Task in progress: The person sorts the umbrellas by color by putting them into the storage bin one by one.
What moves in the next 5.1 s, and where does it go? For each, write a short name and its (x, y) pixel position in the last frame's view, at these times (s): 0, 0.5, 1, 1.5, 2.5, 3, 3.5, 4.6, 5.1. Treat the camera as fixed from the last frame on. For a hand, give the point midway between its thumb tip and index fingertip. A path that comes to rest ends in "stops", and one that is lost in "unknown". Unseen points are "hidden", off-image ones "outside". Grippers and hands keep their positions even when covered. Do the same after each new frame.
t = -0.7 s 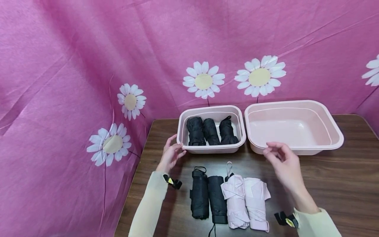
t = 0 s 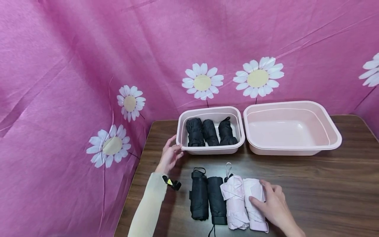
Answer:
pale pink folded umbrella: (255, 205) (255, 204) (254, 204) (255, 203) (259, 197) (264, 191) (269, 184) (284, 164) (292, 152)
right hand: (261, 191) (257, 195) (259, 195) (261, 193) (268, 189) (274, 184) (280, 177) (297, 161) (306, 151)

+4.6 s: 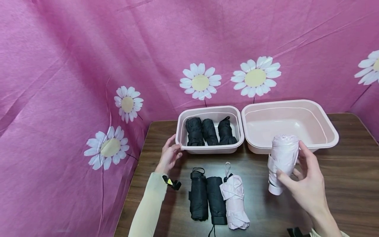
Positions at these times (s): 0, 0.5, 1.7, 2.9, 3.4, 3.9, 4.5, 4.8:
pale pink folded umbrella: (282, 163) (290, 151) (281, 126) (267, 123) (265, 123) (266, 133) stops
right hand: (296, 160) (304, 149) (292, 124) (276, 118) (278, 118) (283, 121) (281, 128) (266, 149)

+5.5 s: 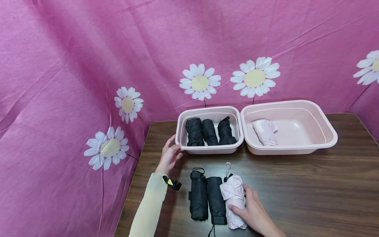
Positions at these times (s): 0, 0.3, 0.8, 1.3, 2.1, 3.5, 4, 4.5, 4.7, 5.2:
pink folded umbrella with black tip: (235, 201) (234, 201) (234, 202) (235, 202) (235, 202) (242, 191) (254, 181) (266, 171) (273, 164) (290, 148)
right hand: (242, 197) (240, 201) (239, 202) (241, 202) (241, 203) (250, 191) (263, 184) (277, 173) (285, 167) (303, 151)

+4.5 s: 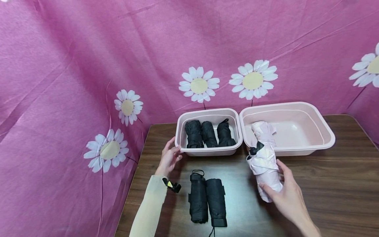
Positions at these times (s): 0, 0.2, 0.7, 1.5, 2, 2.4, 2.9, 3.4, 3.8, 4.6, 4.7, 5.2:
pink folded umbrella with black tip: (265, 172) (272, 165) (288, 149) (303, 128) (309, 121) (308, 120) (306, 119) (304, 120) (304, 122) (291, 132) stops
right hand: (276, 174) (283, 167) (301, 151) (316, 130) (321, 123) (320, 121) (317, 119) (317, 121) (317, 123) (318, 120) (315, 121) (262, 154)

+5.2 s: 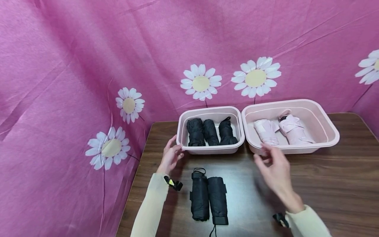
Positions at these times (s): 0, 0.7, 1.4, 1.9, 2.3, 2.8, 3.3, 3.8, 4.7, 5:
black folded umbrella: (218, 200) (217, 200) (218, 200) (218, 201) (218, 201) (220, 200) (222, 200) (223, 197) (230, 172) (234, 162)
right hand: (265, 152) (220, 197) (220, 200) (221, 198) (223, 196) (226, 195) (227, 194) (228, 190) (236, 165) (240, 157)

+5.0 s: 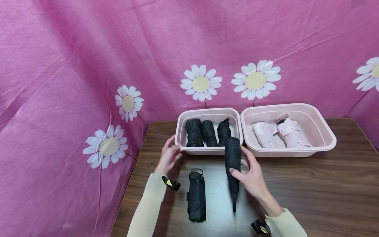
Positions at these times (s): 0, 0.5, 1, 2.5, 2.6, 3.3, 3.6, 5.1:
black folded umbrella: (233, 164) (235, 157) (239, 145) (229, 125) (228, 124) (218, 132) stops
right hand: (239, 159) (242, 153) (246, 141) (236, 122) (235, 122) (232, 126) (232, 124) (197, 192)

